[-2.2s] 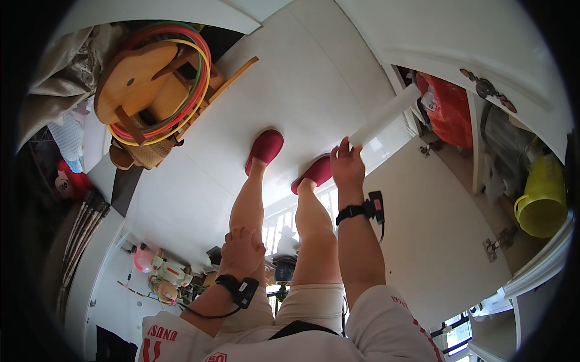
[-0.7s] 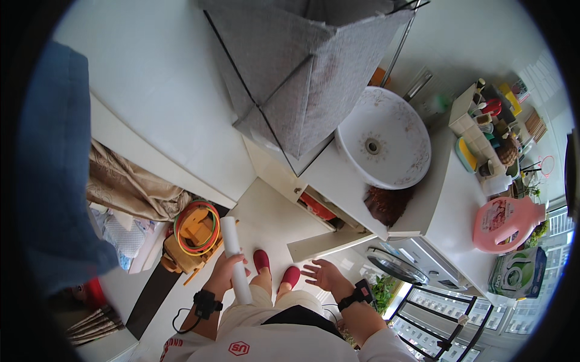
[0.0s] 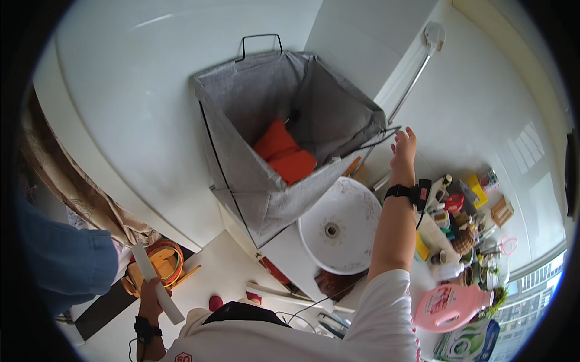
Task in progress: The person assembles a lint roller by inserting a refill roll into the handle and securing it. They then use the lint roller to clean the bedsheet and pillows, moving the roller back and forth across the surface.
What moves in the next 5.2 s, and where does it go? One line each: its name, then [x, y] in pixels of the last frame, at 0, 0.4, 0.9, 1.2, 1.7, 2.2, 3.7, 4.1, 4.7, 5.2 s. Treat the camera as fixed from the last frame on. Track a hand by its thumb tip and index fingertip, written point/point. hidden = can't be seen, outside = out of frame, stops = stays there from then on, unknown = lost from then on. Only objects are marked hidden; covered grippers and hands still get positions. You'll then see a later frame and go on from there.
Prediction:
white lint refill roll: [158, 284] [171, 297] [178, 291] [176, 306] [166, 352] outside hidden hidden hidden hidden
long-handled lint roller: [408, 92] [408, 90] [434, 114] [453, 130] [431, 269] outside hidden hidden hidden hidden
white plastic roller cover: [434, 34] [436, 33] [517, 59] [523, 70] [544, 165] hidden hidden hidden hidden hidden
left hand: [157, 279]/[157, 278] [168, 290]/[167, 289] [177, 285]/[174, 283] [175, 301]/[173, 298] [165, 349]/[164, 343] outside unknown
right hand: [396, 126]/[406, 124] [387, 110]/[385, 116] [415, 119]/[410, 122] [436, 128]/[427, 132] [425, 255]/[407, 254] [188, 358]/[184, 358] [93, 325]/[99, 336] [60, 290]/[66, 299] unknown

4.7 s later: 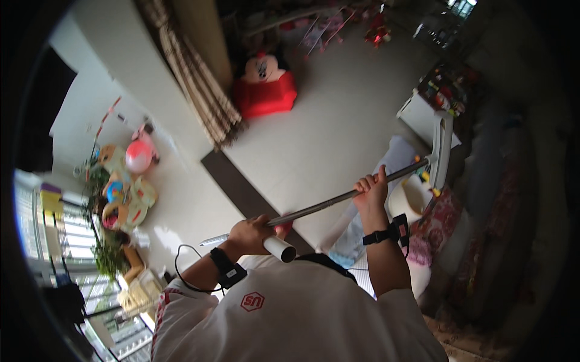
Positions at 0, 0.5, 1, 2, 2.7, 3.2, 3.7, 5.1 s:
white lint refill roll: [277, 247] [350, 92] [385, 23] [413, 14] [420, 13] [430, 13] [439, 13] [458, 26]
long-handled lint roller: [335, 200] [429, 116] [408, 55] [427, 29] [430, 23] [439, 23] [445, 23] [461, 34]
white plastic roller cover: [442, 152] [489, 107] [393, 28] [412, 15] [422, 15] [430, 13] [440, 14] [457, 26]
left hand: [273, 248]/[272, 238] [357, 100]/[356, 89] [389, 30]/[392, 19] [415, 14]/[415, 16] [421, 11]/[422, 15] [430, 11]/[429, 14] [440, 13]/[442, 16] [459, 25]/[459, 29]
right hand: [384, 165]/[376, 182] [441, 105]/[436, 114] [407, 57]/[411, 66] [427, 35]/[430, 42] [430, 27]/[432, 31] [439, 25]/[440, 29] [443, 26]/[444, 29] [463, 34]/[463, 36]

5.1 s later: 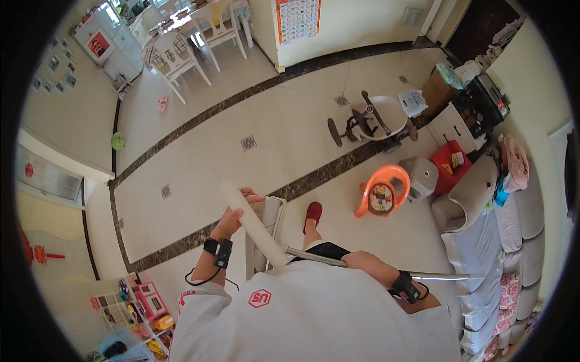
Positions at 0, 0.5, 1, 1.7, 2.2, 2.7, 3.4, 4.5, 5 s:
white lint refill roll: [254, 225] [245, 101] [271, 29] [346, 9] [399, 6] [405, 7] [448, 20] [442, 4] outside
long-handled lint roller: [328, 261] [329, 135] [329, 55] [401, 23] [431, 24] [445, 20] [463, 22] [447, 4] outside
white plastic roller cover: [253, 243] [253, 152] [265, 76] [338, 38] [387, 28] [389, 20] [433, 30] [439, 19] [414, 8]
left hand: [243, 211]/[262, 198] [229, 92]/[244, 94] [261, 21]/[269, 26] [337, 3]/[343, 8] [393, 1]/[398, 6] [400, 3]/[404, 8] [445, 15]/[447, 20] [439, 3]/[440, 5] outside
right hand: [341, 272]/[346, 268] [342, 139]/[347, 140] [337, 55]/[344, 64] [398, 24]/[402, 30] [427, 22]/[429, 27] [444, 20]/[446, 24] [461, 21]/[461, 23] [448, 7]/[447, 6] outside

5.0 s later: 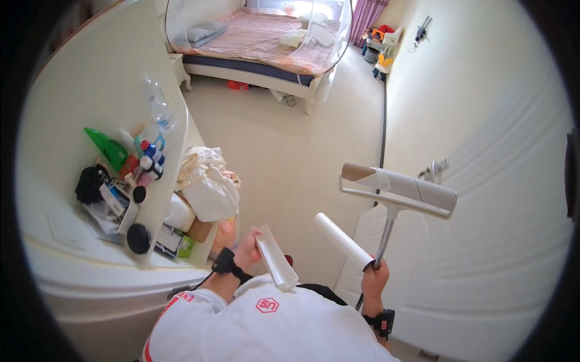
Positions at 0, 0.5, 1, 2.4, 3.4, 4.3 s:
white lint refill roll: [344, 242] [349, 140] [304, 80] [282, 35] [267, 31] [265, 31]
long-handled lint roller: [384, 240] [376, 132] [320, 67] [294, 30] [266, 19] [262, 22]
white plastic roller cover: [275, 259] [291, 163] [257, 112] [277, 44] stops
left hand: [261, 230]/[269, 232] [279, 134]/[295, 137] [249, 88]/[259, 93] [266, 19]/[271, 24] [244, 17]/[249, 18] [251, 12]/[248, 18]
right hand: [368, 261]/[368, 257] [372, 147]/[369, 145] [323, 76]/[321, 77] [293, 33]/[293, 34] [274, 28]/[275, 28] [271, 30]/[272, 30]

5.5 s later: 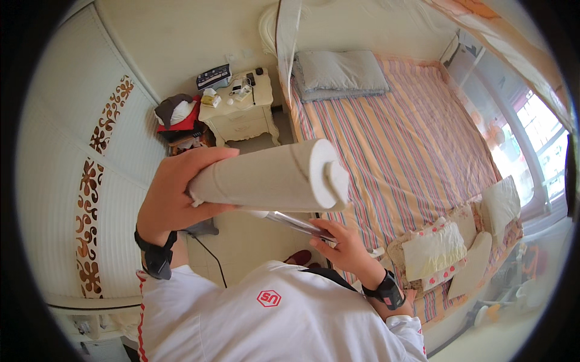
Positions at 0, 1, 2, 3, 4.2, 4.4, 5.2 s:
long-handled lint roller: [281, 217] [292, 253] [298, 244] [312, 258] [330, 252] [330, 255] [319, 255]
left hand: [232, 203]/[231, 153] [265, 265]/[273, 237] [291, 258]/[303, 229] [323, 272]/[311, 250] [334, 265]/[328, 250] [334, 270]/[326, 255] [327, 270]/[322, 254]
right hand: [314, 244]/[314, 221] [322, 273]/[325, 235] [312, 264]/[316, 239] [314, 273]/[320, 248] [323, 267]/[336, 247] [325, 272]/[336, 252] [322, 271]/[328, 250]

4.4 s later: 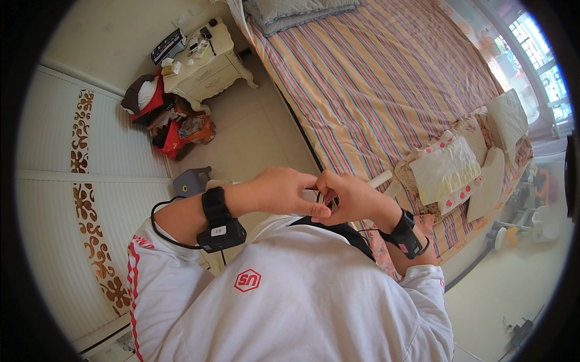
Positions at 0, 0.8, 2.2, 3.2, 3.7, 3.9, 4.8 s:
long-handled lint roller: [319, 198] [305, 200] [310, 182] [283, 202] [274, 202] [275, 200] [306, 173]
left hand: [327, 216]/[318, 197] [317, 219]/[310, 197] [324, 199]/[315, 184] [320, 194]/[310, 186] [310, 181]/[306, 184] [312, 169]/[309, 177] [289, 158]/[299, 150]
right hand: [317, 221]/[325, 193] [314, 220]/[314, 192] [318, 202]/[320, 174] [309, 201]/[316, 178] [304, 185]/[308, 170] [301, 178]/[305, 161] [352, 136]/[353, 127]

